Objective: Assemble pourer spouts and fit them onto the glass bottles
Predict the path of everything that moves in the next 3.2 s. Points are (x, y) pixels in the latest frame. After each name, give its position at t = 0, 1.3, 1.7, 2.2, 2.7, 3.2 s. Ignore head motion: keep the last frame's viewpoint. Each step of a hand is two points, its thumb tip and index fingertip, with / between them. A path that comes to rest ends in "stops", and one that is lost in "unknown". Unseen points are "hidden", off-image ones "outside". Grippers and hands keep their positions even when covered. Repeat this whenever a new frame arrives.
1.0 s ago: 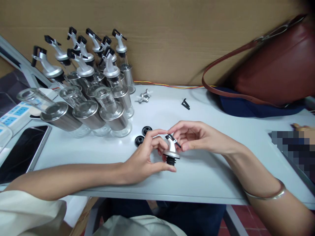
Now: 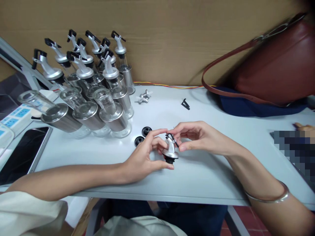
silver pourer spout with black lever: (170, 149) (191, 113) (205, 109) (248, 119) (237, 152) (232, 153)
glass bottle with steel sleeve: (113, 117) (112, 118) (115, 154) (194, 167) (196, 169) (195, 175)
left hand: (176, 169)/(169, 132) (107, 105)/(106, 96) unknown
right hand: (175, 151)/(171, 140) (200, 106)/(191, 110) (213, 97)/(198, 104) (274, 110)/(228, 116) unknown

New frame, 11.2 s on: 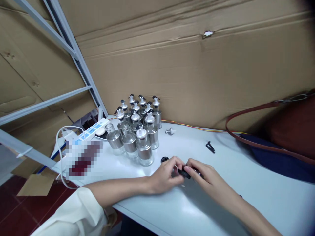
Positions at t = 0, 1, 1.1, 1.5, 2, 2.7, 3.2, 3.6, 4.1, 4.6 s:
silver spout body: hidden (197, 170) (196, 168) (195, 161) (187, 165) (190, 162) (189, 164) (187, 167) (184, 172) (185, 167)
black ribbed stopper: (184, 173) (180, 169) (179, 168) (178, 172) (175, 166) (182, 160) (182, 162) (181, 167) (179, 170) (179, 165)
left hand: (183, 177)/(178, 171) (182, 169)/(178, 165) (182, 169)/(179, 165) (182, 166)/(179, 171) (181, 175)/(178, 165) (181, 165)/(180, 162) (183, 168)/(179, 162) (183, 174)/(179, 168) (183, 175)/(181, 174) (180, 169)/(182, 164)
right hand: (183, 165)/(190, 177) (194, 173)/(189, 163) (194, 172)/(190, 162) (193, 163)/(191, 152) (192, 174)/(189, 164) (194, 170)/(189, 161) (194, 168)/(189, 165) (194, 170)/(189, 171) (188, 173)/(187, 178) (188, 166)/(186, 167)

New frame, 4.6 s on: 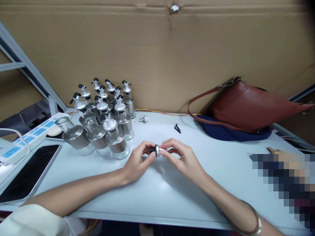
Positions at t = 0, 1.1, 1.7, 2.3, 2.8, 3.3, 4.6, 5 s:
silver spout body: (158, 151) (159, 148) (158, 155) (158, 154) (157, 149) (156, 150) (159, 161) (159, 160)
black ribbed stopper: (154, 151) (158, 152) (158, 159) (157, 157) (157, 152) (156, 153) (157, 167) (158, 166)
left hand: (155, 154)/(156, 149) (159, 156)/(154, 152) (160, 165)/(152, 159) (158, 162)/(152, 156) (157, 158)/(157, 148) (158, 159)/(157, 149) (157, 167)/(158, 167) (158, 167)/(157, 164)
right hand: (162, 150)/(160, 151) (160, 157)/(154, 150) (165, 167)/(158, 160) (162, 166)/(160, 159) (161, 158)/(161, 154) (157, 156)/(161, 156) (198, 167)/(189, 166) (197, 167)/(189, 166)

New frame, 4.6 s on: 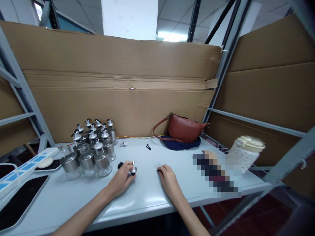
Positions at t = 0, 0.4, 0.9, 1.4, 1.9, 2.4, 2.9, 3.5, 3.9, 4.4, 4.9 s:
silver spout body: (133, 168) (134, 168) (134, 162) (133, 168) (137, 176) (137, 177) (139, 174) (136, 171) (135, 170) (137, 166) (138, 165)
black ribbed stopper: (132, 173) (133, 173) (133, 166) (132, 172) (134, 181) (135, 181) (136, 177) (135, 175) (133, 175) (134, 170) (134, 169)
left hand: (132, 174)/(133, 173) (133, 173)/(132, 171) (132, 172)/(131, 168) (133, 173)/(134, 167) (135, 182)/(138, 178) (137, 184)/(139, 178) (133, 181)/(138, 176) (135, 176)/(134, 173) (135, 177)/(133, 172) (138, 173)/(136, 168) (136, 170)/(139, 168)
right hand: (162, 171)/(156, 172) (160, 171)/(156, 172) (159, 171)/(156, 172) (157, 172)/(156, 172) (159, 171)/(155, 174) (154, 165)/(154, 169) (149, 160)/(148, 162) (150, 157)/(150, 160) (146, 151)/(146, 155) (140, 152)/(144, 155) (138, 154)/(142, 157)

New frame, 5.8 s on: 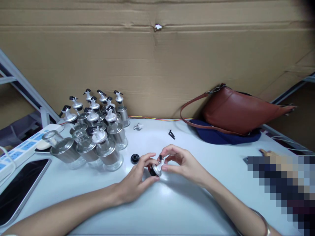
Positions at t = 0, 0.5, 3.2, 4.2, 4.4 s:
silver spout body: (158, 168) (158, 169) (156, 164) (155, 162) (154, 161)
small black plastic cap: (161, 158) (162, 158) (156, 156) (152, 153) (151, 152)
left hand: (157, 178)/(154, 156) (157, 178)/(161, 158) (158, 180)/(157, 155) (158, 176)/(154, 158) (157, 175)/(155, 162)

